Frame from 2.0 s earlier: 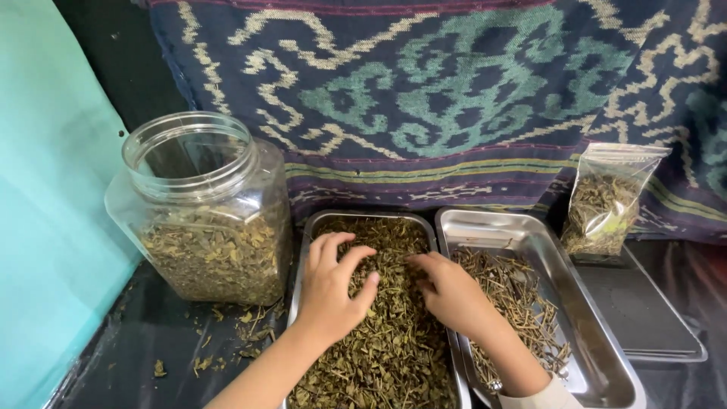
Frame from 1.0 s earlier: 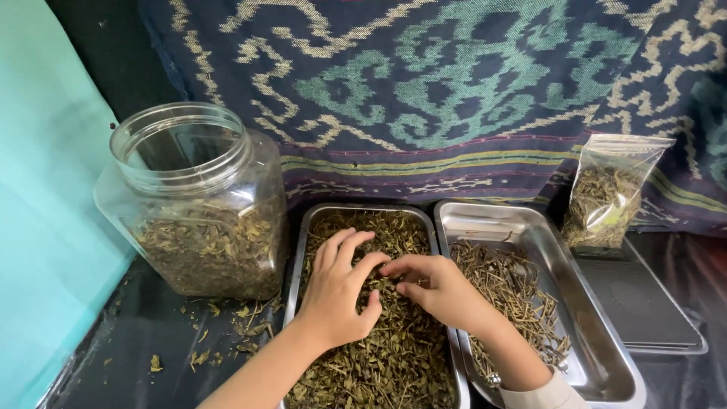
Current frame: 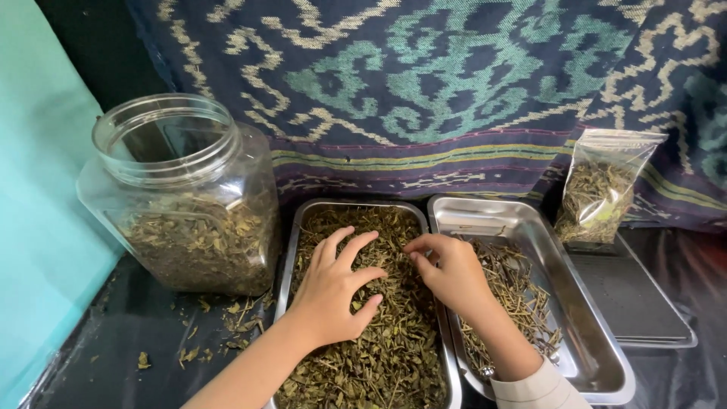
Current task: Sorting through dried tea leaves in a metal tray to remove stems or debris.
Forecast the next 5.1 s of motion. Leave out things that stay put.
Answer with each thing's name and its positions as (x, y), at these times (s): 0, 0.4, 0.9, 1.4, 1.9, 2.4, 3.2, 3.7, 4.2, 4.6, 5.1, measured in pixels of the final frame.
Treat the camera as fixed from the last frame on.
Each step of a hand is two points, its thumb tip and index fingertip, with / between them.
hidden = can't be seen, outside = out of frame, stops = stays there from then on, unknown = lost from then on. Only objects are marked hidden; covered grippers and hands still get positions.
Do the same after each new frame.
dried tea leaf: hidden hidden (376, 278) (367, 260) (372, 261) (362, 252) (353, 239) (371, 250) (371, 249) (358, 237) (276, 173)
left hand: (381, 298)/(386, 277) (381, 289)/(380, 277) (378, 285)/(379, 274) (372, 265)/(372, 259) (375, 267)/(373, 260) (367, 257)/(373, 253) (363, 243)/(376, 245) (379, 256)/(389, 261) (379, 253)/(391, 258) (366, 242)/(378, 248) (270, 169)/(263, 165)
right hand: (414, 256)/(402, 251) (399, 267)/(389, 264) (391, 277)/(386, 274) (463, 262)/(463, 267) (395, 277)/(392, 266) (455, 279)/(454, 277) (409, 272)/(402, 269) (379, 273)/(377, 274) (376, 275)/(371, 274) (376, 288)/(376, 288) (429, 295)/(430, 291)

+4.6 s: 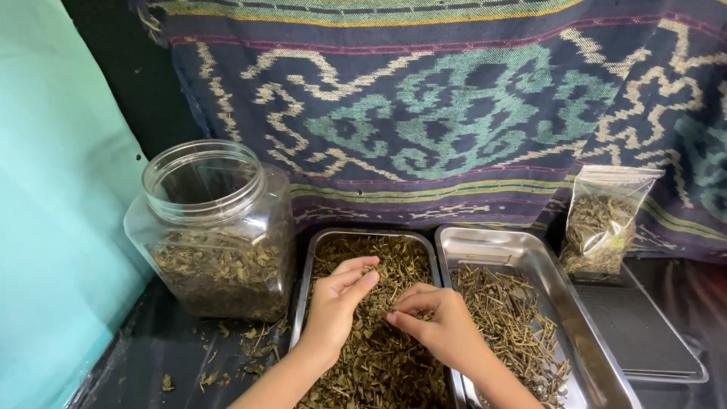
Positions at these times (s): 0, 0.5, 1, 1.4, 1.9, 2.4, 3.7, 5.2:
dried tea leaf: (369, 269) (299, 216) (163, 170) hidden hidden hidden hidden hidden
left hand: (376, 274)/(387, 280) (294, 212)/(288, 210) (145, 174)/(152, 175) (153, 177)/(166, 165) (272, 198)/(270, 196) (364, 283)/(365, 259) (396, 305)/(385, 294) (380, 292)/(379, 291)
right hand: (385, 318)/(385, 317) (435, 324)/(437, 320) (482, 302)/(482, 301) (516, 302)/(522, 311) (422, 302)/(412, 293) (415, 310)/(408, 296) (443, 316)/(455, 317) (433, 306)/(432, 299)

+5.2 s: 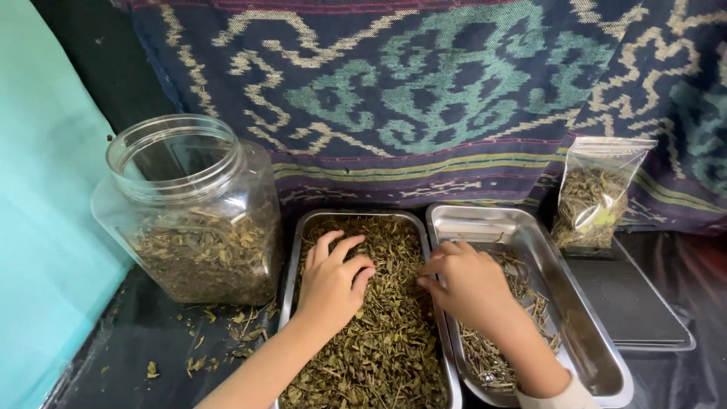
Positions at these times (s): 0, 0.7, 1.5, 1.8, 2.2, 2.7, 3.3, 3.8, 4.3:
left hand: (370, 270)/(369, 270) (386, 276)/(384, 271) (386, 274)/(384, 268) (385, 274)/(385, 265) (385, 281)/(390, 279) (392, 281)/(383, 278) (362, 248)/(353, 240) (345, 263)/(347, 258) (338, 260)/(340, 263)
right hand: (424, 283)/(423, 276) (407, 276)/(402, 278) (390, 284)/(388, 280) (401, 272)/(396, 266) (400, 272)/(398, 267) (391, 277)/(388, 276) (483, 266)/(488, 261) (496, 273)/(500, 276) (502, 289)/(505, 283)

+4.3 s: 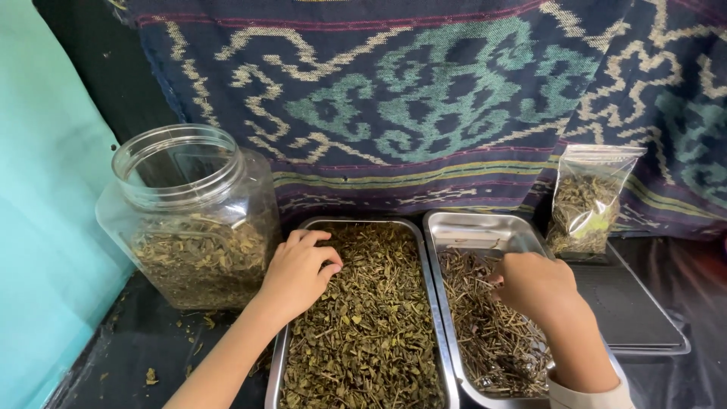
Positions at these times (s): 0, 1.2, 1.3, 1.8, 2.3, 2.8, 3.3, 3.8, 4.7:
left hand: (335, 265)/(337, 268) (349, 263)/(355, 262) (354, 261)/(359, 264) (392, 231)/(394, 234) (327, 200)/(339, 202) (312, 220)/(328, 220) (343, 270)/(340, 265) (358, 256)/(356, 258) (373, 264)/(374, 259)
right hand: (496, 293)/(499, 288) (441, 277)/(435, 268) (431, 276)/(426, 267) (412, 276)/(407, 270) (420, 278)/(414, 266) (421, 278)/(421, 271) (421, 280)/(421, 275) (412, 273)/(410, 264) (397, 273)/(397, 267)

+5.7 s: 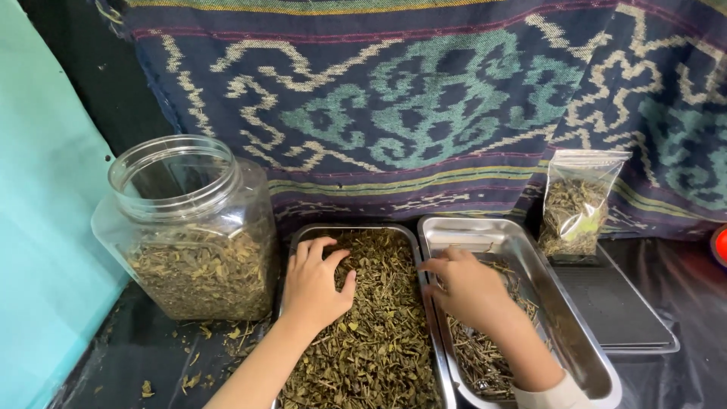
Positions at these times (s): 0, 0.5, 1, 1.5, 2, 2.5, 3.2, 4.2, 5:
left hand: (352, 273)/(346, 258) (355, 270)/(352, 271) (356, 266)/(358, 267) (354, 292)/(360, 291) (359, 284)/(359, 283) (375, 286)/(373, 284) (375, 285)/(374, 280) (354, 276)/(354, 271) (354, 275)/(353, 273)
right hand: (427, 290)/(424, 274) (414, 295)/(418, 289) (404, 282)/(396, 279) (404, 292)/(407, 289) (393, 286)/(380, 269) (386, 298)/(387, 289) (381, 291)/(387, 281) (453, 271)/(453, 272) (500, 282)/(503, 281)

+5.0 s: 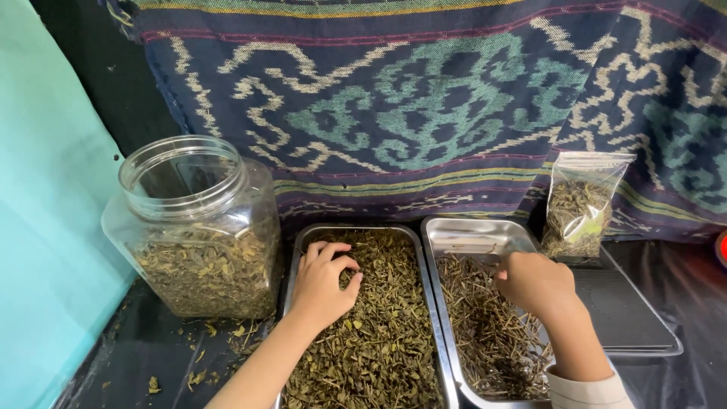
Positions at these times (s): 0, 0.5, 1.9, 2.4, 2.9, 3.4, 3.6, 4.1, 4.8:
left hand: (358, 276)/(356, 274) (362, 279)/(363, 277) (348, 289)/(353, 294) (364, 292)/(367, 283) (367, 277)/(366, 272) (369, 280)/(365, 280) (373, 284)/(367, 283) (375, 292)/(375, 283) (388, 290)/(384, 288)
right hand: (502, 284)/(505, 283) (408, 291)/(400, 269) (410, 296)/(394, 283) (409, 293)/(407, 288) (402, 291)/(402, 285) (403, 286)/(401, 280) (400, 289)/(401, 286) (401, 291)/(396, 275) (398, 290)/(395, 283)

